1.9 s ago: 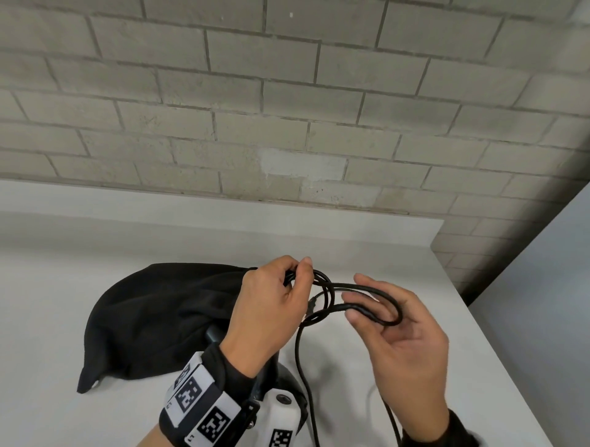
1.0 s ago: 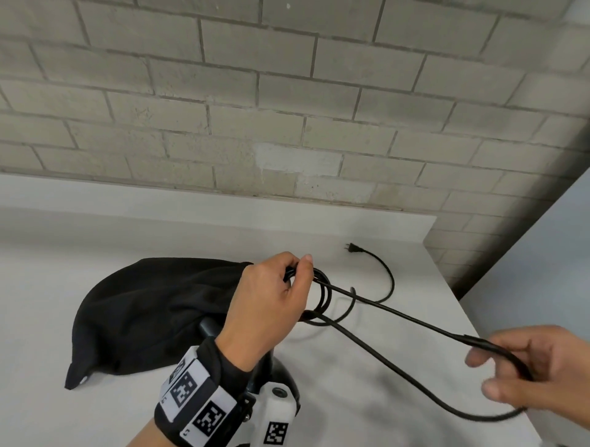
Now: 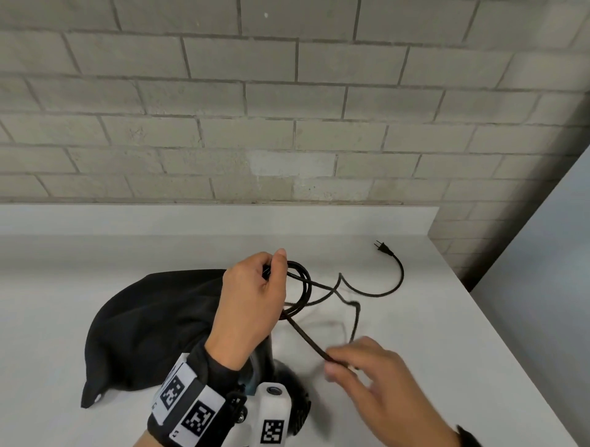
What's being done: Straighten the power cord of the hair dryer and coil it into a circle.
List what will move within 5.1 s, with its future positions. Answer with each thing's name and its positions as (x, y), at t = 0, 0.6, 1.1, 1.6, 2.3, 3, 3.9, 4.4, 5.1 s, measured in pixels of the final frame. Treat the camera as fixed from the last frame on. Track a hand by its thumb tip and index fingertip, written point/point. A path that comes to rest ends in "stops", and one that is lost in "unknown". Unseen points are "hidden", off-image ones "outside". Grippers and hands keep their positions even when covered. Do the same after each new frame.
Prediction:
black hair dryer power cord: (308, 293) (309, 294) (303, 294) (309, 295) (326, 308) (320, 301) (323, 314) (325, 315) (312, 293)
left hand: (282, 248)/(273, 283) (286, 252)/(275, 289) (273, 250)/(268, 287) (283, 251)/(272, 288) (304, 261)/(292, 300) (291, 259)/(290, 294) (333, 311)/(303, 305) (331, 309)/(301, 307) (302, 271)/(291, 298)
right hand: (324, 371)/(323, 374) (361, 424)/(353, 347) (344, 398)/(344, 412) (383, 437)/(376, 368) (407, 387)/(383, 420) (341, 362)/(343, 318) (317, 265)/(310, 276) (326, 281)/(311, 290) (300, 314)/(313, 301)

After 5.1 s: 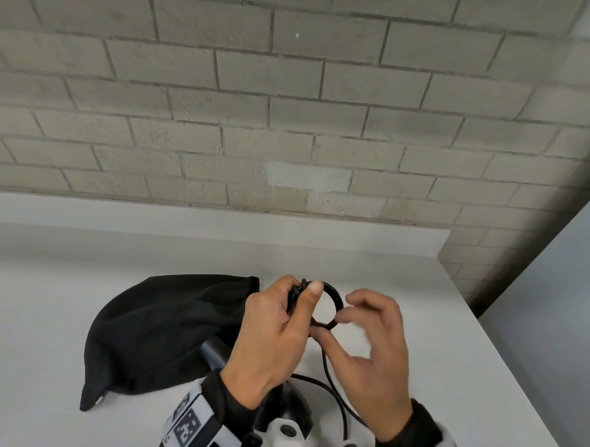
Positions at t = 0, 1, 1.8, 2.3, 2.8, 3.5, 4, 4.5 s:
black hair dryer power cord: (327, 309) (335, 311) (344, 315) (337, 314) (314, 299) (319, 303) (321, 300) (325, 302)
left hand: (320, 287)/(305, 313) (322, 280)/(320, 294) (327, 280)/(326, 297) (318, 273)/(317, 292) (287, 262)/(294, 282) (298, 265)/(299, 285) (298, 264)/(302, 282) (307, 266)/(307, 283)
right hand: (313, 329)/(327, 317) (326, 343)/(328, 336) (361, 362)/(352, 289) (311, 411)/(330, 374) (409, 361)/(366, 349) outside (489, 394)/(493, 418) (447, 419)/(462, 398)

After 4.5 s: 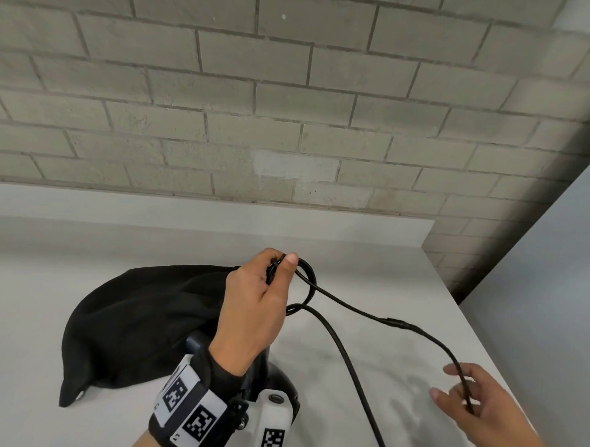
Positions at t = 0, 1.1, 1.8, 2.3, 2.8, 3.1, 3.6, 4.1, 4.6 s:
black hair dryer power cord: (312, 290) (300, 293) (300, 291) (308, 306) (295, 290) (305, 295) (300, 292) (306, 305) (298, 298)
left hand: (293, 254)/(294, 272) (283, 250)/(285, 268) (283, 250)/(286, 265) (292, 261)/(295, 276) (274, 251)/(279, 269) (284, 264)/(286, 280) (285, 267)/(277, 279) (321, 305)/(287, 302) (305, 286)/(288, 278)
right hand: (429, 400)/(443, 380) (317, 358)/(309, 368) (324, 379)/(336, 322) (378, 415)/(358, 389) outside/(386, 428) (345, 358)/(348, 318) (320, 296)/(305, 297) (310, 257)/(302, 256) (307, 296)/(292, 287)

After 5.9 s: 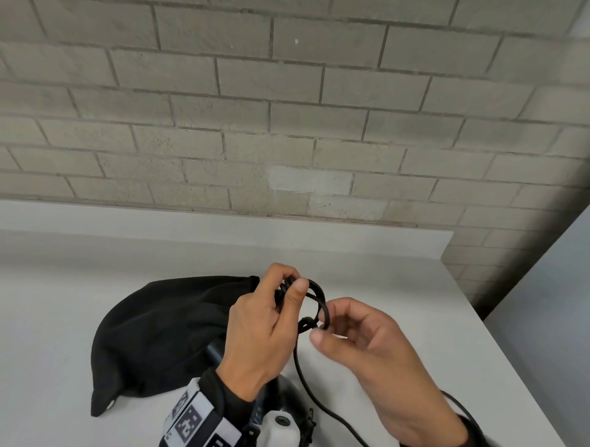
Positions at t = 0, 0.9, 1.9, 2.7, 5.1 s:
black hair dryer power cord: (317, 309) (324, 305) (337, 311) (326, 319) (324, 309)
left hand: (304, 283)/(303, 286) (309, 284)/(310, 291) (318, 280)/(316, 288) (310, 270)/(311, 290) (306, 263)/(304, 290)
right hand: (307, 339)/(314, 328) (304, 332)/(309, 325) (401, 313)/(418, 305) (337, 333)/(329, 315) (322, 417)/(317, 355)

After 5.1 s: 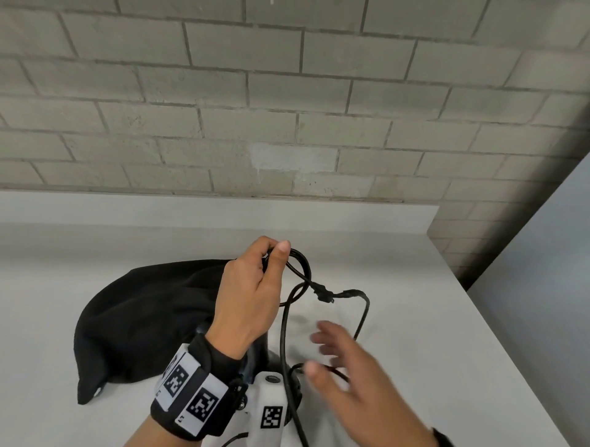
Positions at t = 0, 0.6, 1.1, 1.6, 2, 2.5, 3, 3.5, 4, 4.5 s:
black hair dryer power cord: (307, 286) hidden hidden hidden (298, 293) (297, 279) (283, 284) (282, 271) (279, 269) (288, 264)

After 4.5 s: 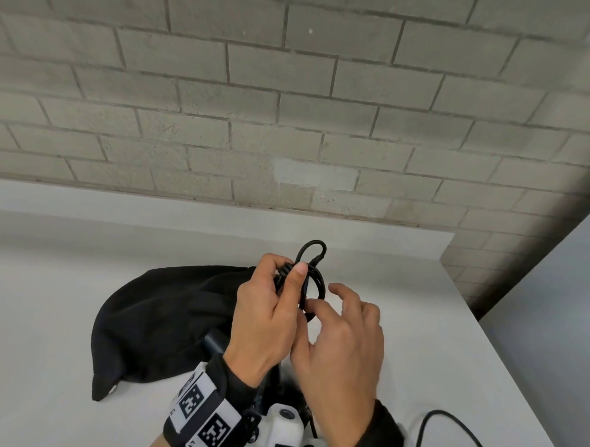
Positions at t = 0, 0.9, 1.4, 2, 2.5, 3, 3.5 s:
black hair dryer power cord: (312, 279) (328, 305) (349, 319) (347, 317) (343, 316) (332, 308) (328, 300)
left hand: (302, 267)/(301, 270) (305, 269)/(302, 277) (334, 286)/(343, 274) (368, 322)/(339, 319) (338, 292)/(327, 307) (325, 283)/(314, 299) (322, 283)/(308, 296)
right hand: (298, 311)/(297, 311) (358, 308)/(359, 320) (403, 290)/(387, 318) (376, 228)/(372, 257) (345, 346)/(335, 293) (471, 286)/(447, 305) (547, 300)/(543, 287)

